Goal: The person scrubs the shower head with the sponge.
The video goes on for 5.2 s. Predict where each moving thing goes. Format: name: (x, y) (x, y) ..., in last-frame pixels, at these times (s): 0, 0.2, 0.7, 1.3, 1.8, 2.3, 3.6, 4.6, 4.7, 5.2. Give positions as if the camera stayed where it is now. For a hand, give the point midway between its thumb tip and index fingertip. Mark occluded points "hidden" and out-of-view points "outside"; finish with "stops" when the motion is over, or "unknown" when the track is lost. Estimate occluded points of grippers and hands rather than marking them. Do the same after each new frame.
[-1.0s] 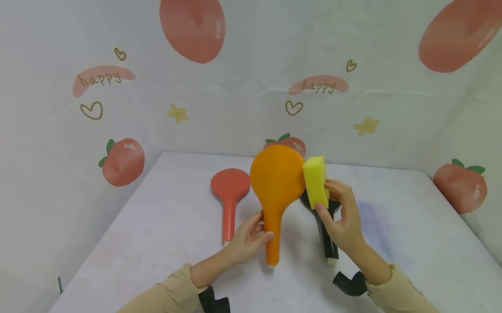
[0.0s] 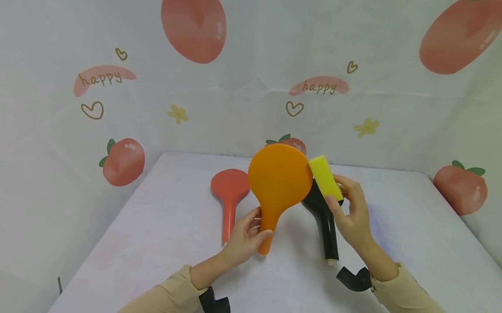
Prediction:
orange shower head: (278, 187) (283, 189) (285, 190) (291, 193) (294, 195) (294, 198) (293, 202) (310, 192) (308, 192) (305, 194)
yellow sponge: (325, 179) (327, 173) (331, 175) (334, 168) (335, 170) (338, 174) (323, 175) (285, 200) (283, 203) (279, 205)
right hand: (329, 188) (332, 182) (337, 183) (342, 177) (343, 178) (345, 180) (321, 189) (282, 218) (280, 220) (277, 222)

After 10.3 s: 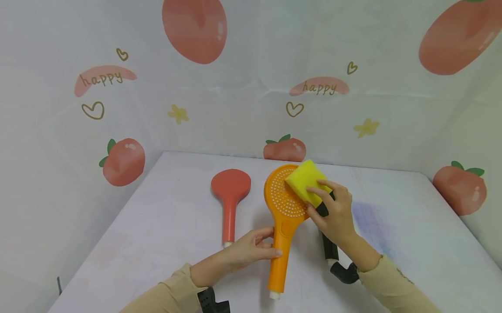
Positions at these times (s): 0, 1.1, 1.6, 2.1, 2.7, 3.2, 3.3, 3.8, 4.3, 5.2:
orange shower head: (287, 211) (279, 204) (277, 207) (273, 206) (273, 195) stops
yellow sponge: (308, 183) (306, 200) (294, 196) (295, 204) (287, 214) (284, 219) (285, 219) (285, 211) (283, 223) (291, 218)
left hand: (282, 243) (279, 236) (280, 236) (279, 233) (275, 222) (264, 203) (262, 201) (262, 201) (261, 199) (258, 198)
right hand: (306, 199) (305, 217) (295, 212) (295, 221) (289, 233) (286, 238) (287, 238) (283, 230) (285, 241) (295, 236)

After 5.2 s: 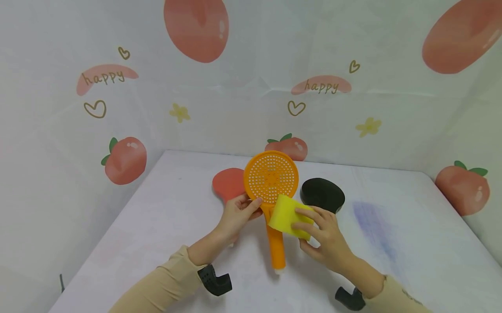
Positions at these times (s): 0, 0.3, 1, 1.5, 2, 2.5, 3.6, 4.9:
orange shower head: (271, 196) (268, 190) (269, 192) (263, 188) (258, 186) (261, 190) (258, 185) (267, 197)
yellow sponge: (291, 217) (288, 235) (282, 228) (282, 246) (284, 244) (287, 219) stops
left hand: (259, 197) (255, 194) (256, 194) (251, 191) (245, 190) (248, 192) (244, 188) (268, 196)
right hand: (295, 236) (295, 252) (287, 247) (289, 261) (291, 261) (289, 237) (290, 241) (289, 242)

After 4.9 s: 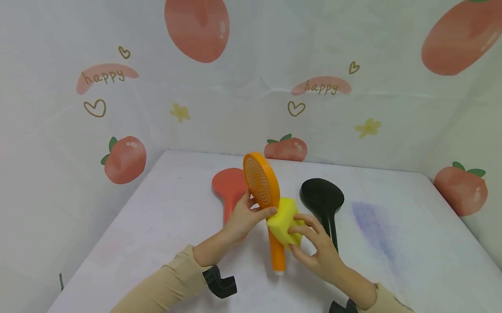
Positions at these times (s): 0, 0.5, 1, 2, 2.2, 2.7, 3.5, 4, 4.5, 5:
yellow sponge: (285, 223) (284, 223) (283, 226) (291, 214) (288, 212) (280, 229) (283, 220) (277, 244) (282, 237) (286, 215)
left hand: (268, 196) (267, 197) (269, 201) (266, 197) (265, 197) (261, 194) (258, 190) stops
right hand: (289, 242) (287, 243) (287, 244) (292, 233) (289, 232) (283, 249) (287, 239) (281, 262) (288, 255) (290, 229)

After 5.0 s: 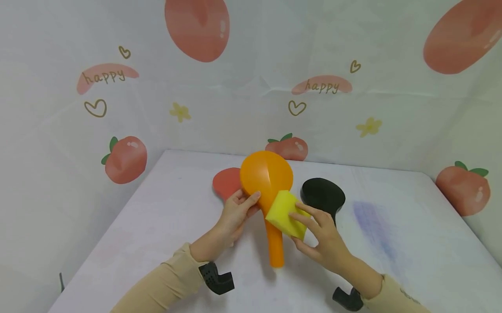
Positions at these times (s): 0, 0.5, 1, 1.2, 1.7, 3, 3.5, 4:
orange shower head: (269, 192) (259, 183) (265, 187) (267, 189) (253, 176) (253, 174) (250, 171) (250, 169)
yellow sponge: (287, 215) (281, 251) (284, 219) (286, 210) (289, 236) stops
left hand: (255, 190) (245, 182) (251, 186) (253, 188) (241, 178) (239, 175) stops
right hand: (291, 229) (285, 265) (287, 233) (290, 225) (292, 249) (291, 241) (292, 238) (288, 233)

